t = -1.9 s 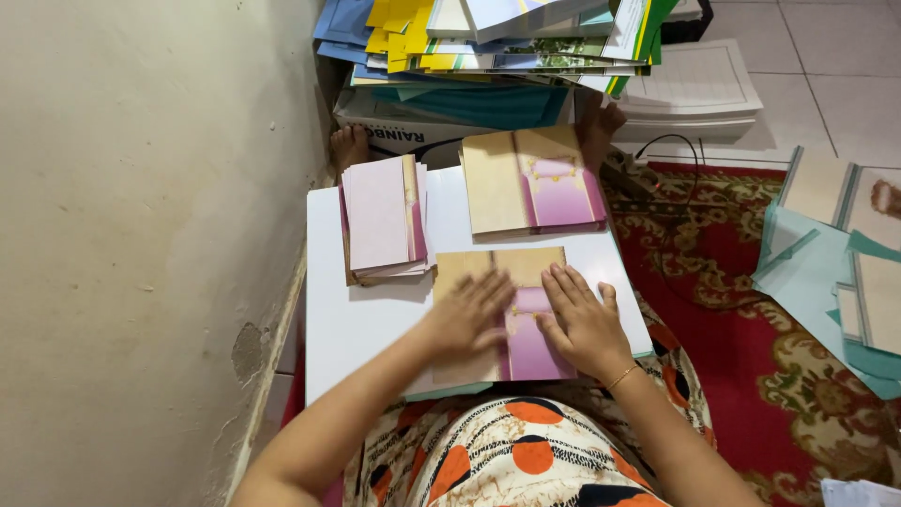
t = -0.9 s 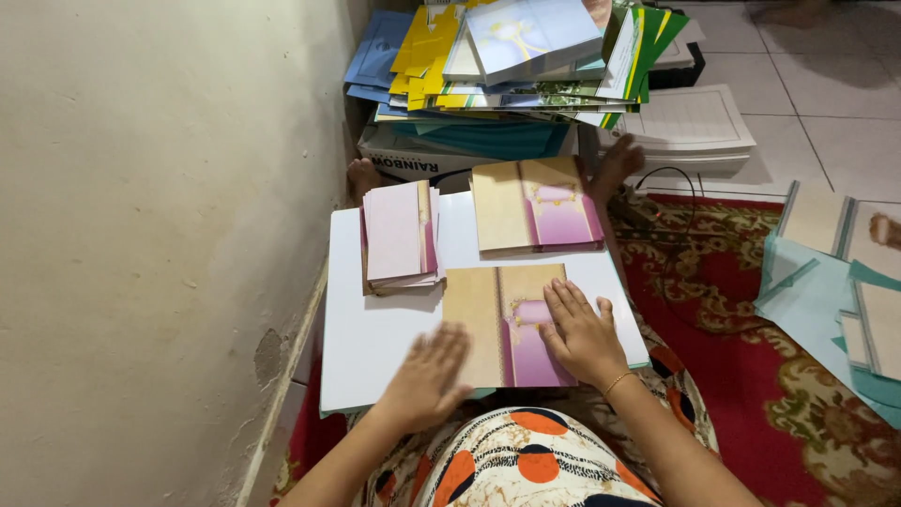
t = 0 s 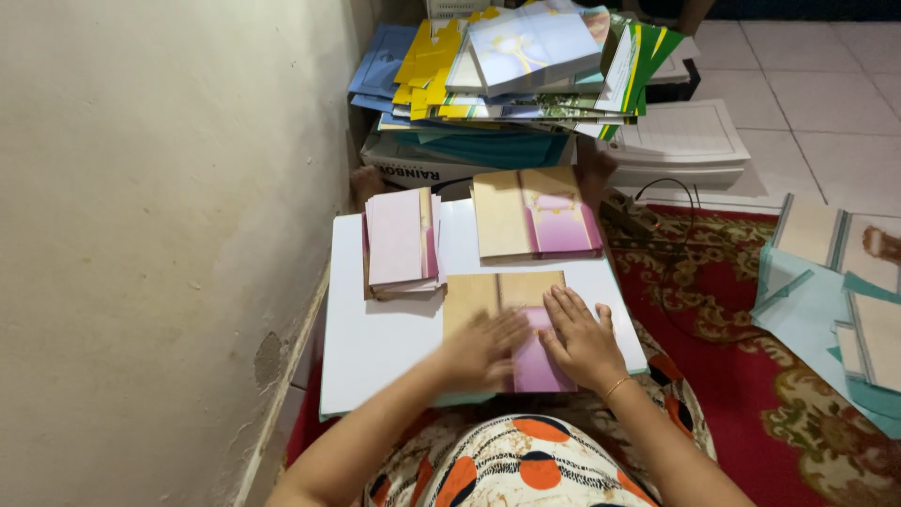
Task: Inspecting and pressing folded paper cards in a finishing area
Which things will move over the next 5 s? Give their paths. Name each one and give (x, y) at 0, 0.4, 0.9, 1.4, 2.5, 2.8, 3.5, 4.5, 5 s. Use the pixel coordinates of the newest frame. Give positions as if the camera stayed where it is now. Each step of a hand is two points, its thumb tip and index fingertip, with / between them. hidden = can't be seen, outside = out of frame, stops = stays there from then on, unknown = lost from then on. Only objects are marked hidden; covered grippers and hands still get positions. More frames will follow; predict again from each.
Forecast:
left hand: (522, 376)/(534, 328) (538, 410)/(541, 350) (526, 401)/(532, 353) (533, 361)/(526, 311) (538, 354)/(525, 303) (538, 361)/(527, 314) (503, 354)/(491, 314) (497, 353)/(465, 318) (483, 390)/(449, 341)
right hand: (539, 331)/(543, 296) (542, 332)/(544, 297) (544, 331)/(545, 295) (541, 331)/(543, 296) (543, 331)/(546, 296) (542, 334)/(546, 298) (510, 330)/(514, 300) (524, 338)/(544, 306) (547, 389)/(587, 331)

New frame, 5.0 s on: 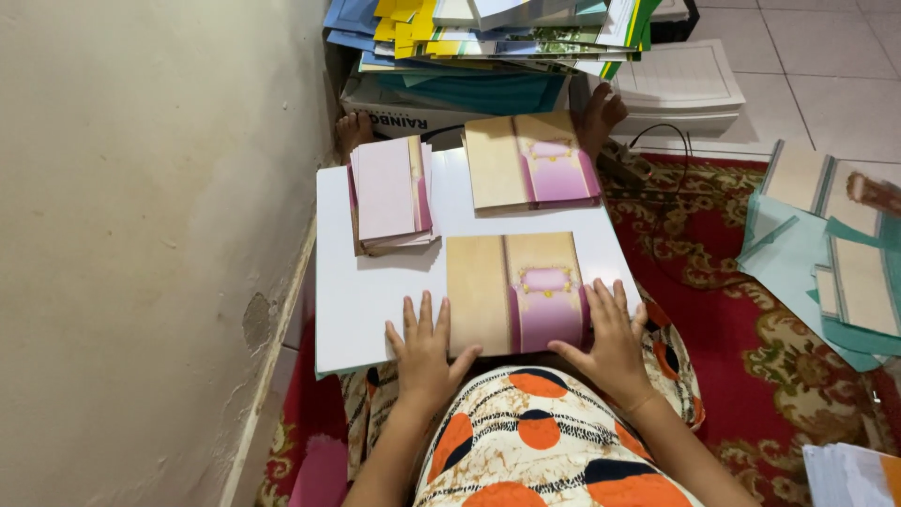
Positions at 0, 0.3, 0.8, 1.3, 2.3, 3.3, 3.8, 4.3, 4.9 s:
tan and magenta folded card: (515, 293) (534, 270) (532, 154) (527, 165) stops
tan and magenta folded card: (390, 187) (390, 187) (390, 187) (390, 187) (498, 305) (516, 282) (513, 285) (510, 285) (517, 291)
left hand: (481, 348)/(446, 300) (475, 318)/(468, 290) (485, 187)/(475, 165) (496, 198)/(489, 175) (496, 357)/(471, 308) (457, 289)/(455, 276) (495, 309)/(479, 272) (485, 304)/(469, 270) (492, 309)/(476, 270)
right hand: (546, 345)/(585, 286) (595, 309)/(615, 267) (586, 173)/(597, 144) (586, 177)/(591, 158) (516, 303)/(512, 300) (589, 278)/(580, 273) (499, 312)/(495, 277) (513, 350)/(500, 310) (505, 345)/(494, 305)

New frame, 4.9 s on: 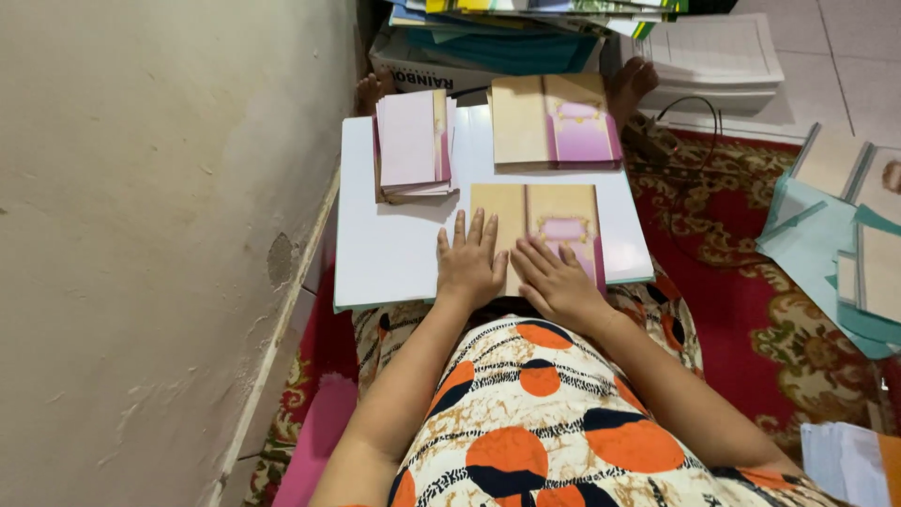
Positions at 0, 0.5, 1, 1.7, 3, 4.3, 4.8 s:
tan and magenta folded card: (535, 239) (530, 228) (531, 230) (533, 232) (531, 231) (529, 225) (524, 220)
left hand: (508, 255)/(496, 218) (506, 247)/(491, 215) (506, 246)/(490, 212) (507, 252)/(494, 214) (503, 246)/(490, 208) (498, 238)/(487, 201) (496, 234)/(485, 198)
right hand: (518, 292)/(510, 253) (506, 244)/(504, 211) (530, 277)/(533, 241) (517, 271)/(515, 234) (570, 270)/(581, 234) (509, 269)/(511, 232) (512, 207)/(517, 178)

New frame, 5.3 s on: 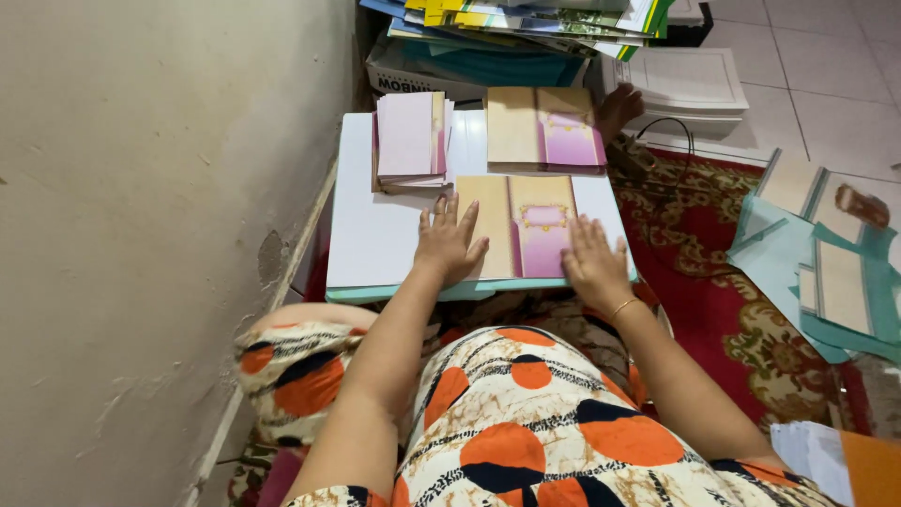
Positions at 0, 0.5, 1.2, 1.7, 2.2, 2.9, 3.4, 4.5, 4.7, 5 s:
tan and magenta folded card: (517, 227) (516, 227) (521, 245) (515, 237) (513, 219) (520, 230) (523, 238) (524, 242) (522, 248) (516, 248)
left hand: (489, 240)/(477, 204) (489, 239)/(476, 205) (497, 257)/(484, 221) (492, 267)/(480, 218) (485, 257)/(469, 209) (495, 251)/(476, 212) (487, 251)/(476, 214) (491, 249)/(477, 218) (491, 262)/(477, 227) (522, 268)/(508, 229)
right hand: (562, 251)/(569, 221) (559, 249)/(574, 219) (503, 237)/(511, 206) (498, 266)/(511, 230) (490, 256)/(506, 212) (497, 254)/(499, 213) (506, 294)/(508, 255) (505, 268)/(506, 235) (549, 270)/(557, 238) (541, 254)/(550, 223)

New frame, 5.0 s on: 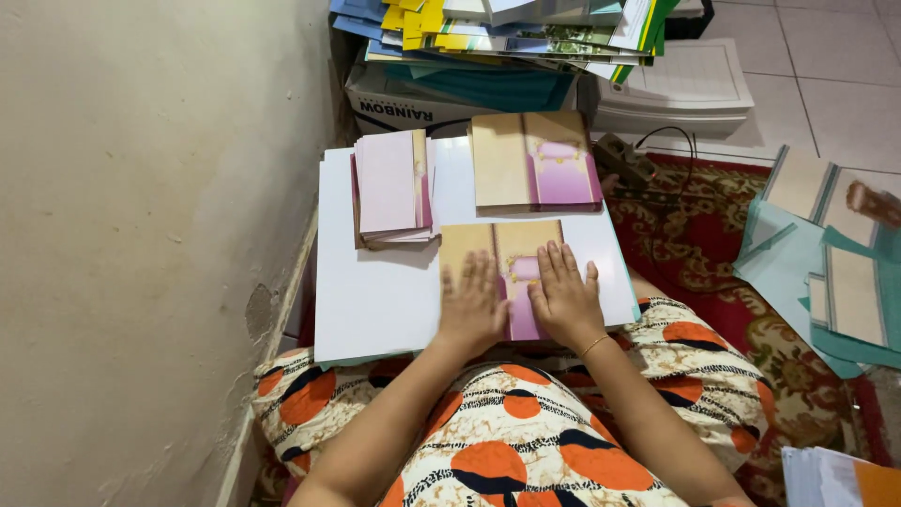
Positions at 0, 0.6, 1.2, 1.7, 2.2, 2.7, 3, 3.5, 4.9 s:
left hand: (510, 302)/(494, 261) (515, 337)/(530, 288) (523, 310)/(517, 266) (523, 335)/(533, 282) (501, 333)/(499, 288) (520, 268)/(503, 226) (540, 344)/(536, 292) (537, 329)/(534, 280) (526, 293)/(509, 252)

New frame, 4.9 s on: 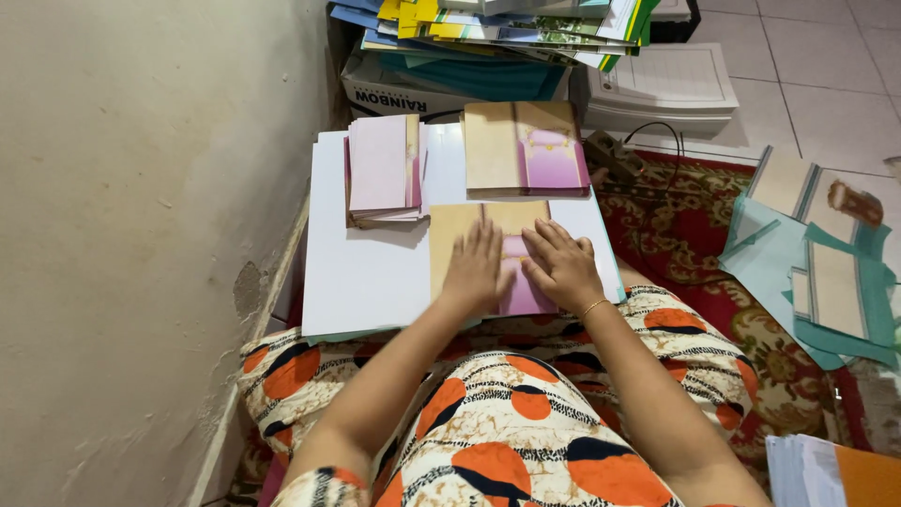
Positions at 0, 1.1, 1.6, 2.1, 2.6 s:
left hand: (516, 273)/(500, 233) (516, 250)/(495, 213) (461, 312)/(432, 261) (454, 319)/(420, 268) (454, 324)/(425, 268)
right hand: (523, 262)/(520, 231) (523, 261)/(516, 233) (545, 268)/(550, 248) (530, 324)/(535, 284) (535, 315)/(550, 267)

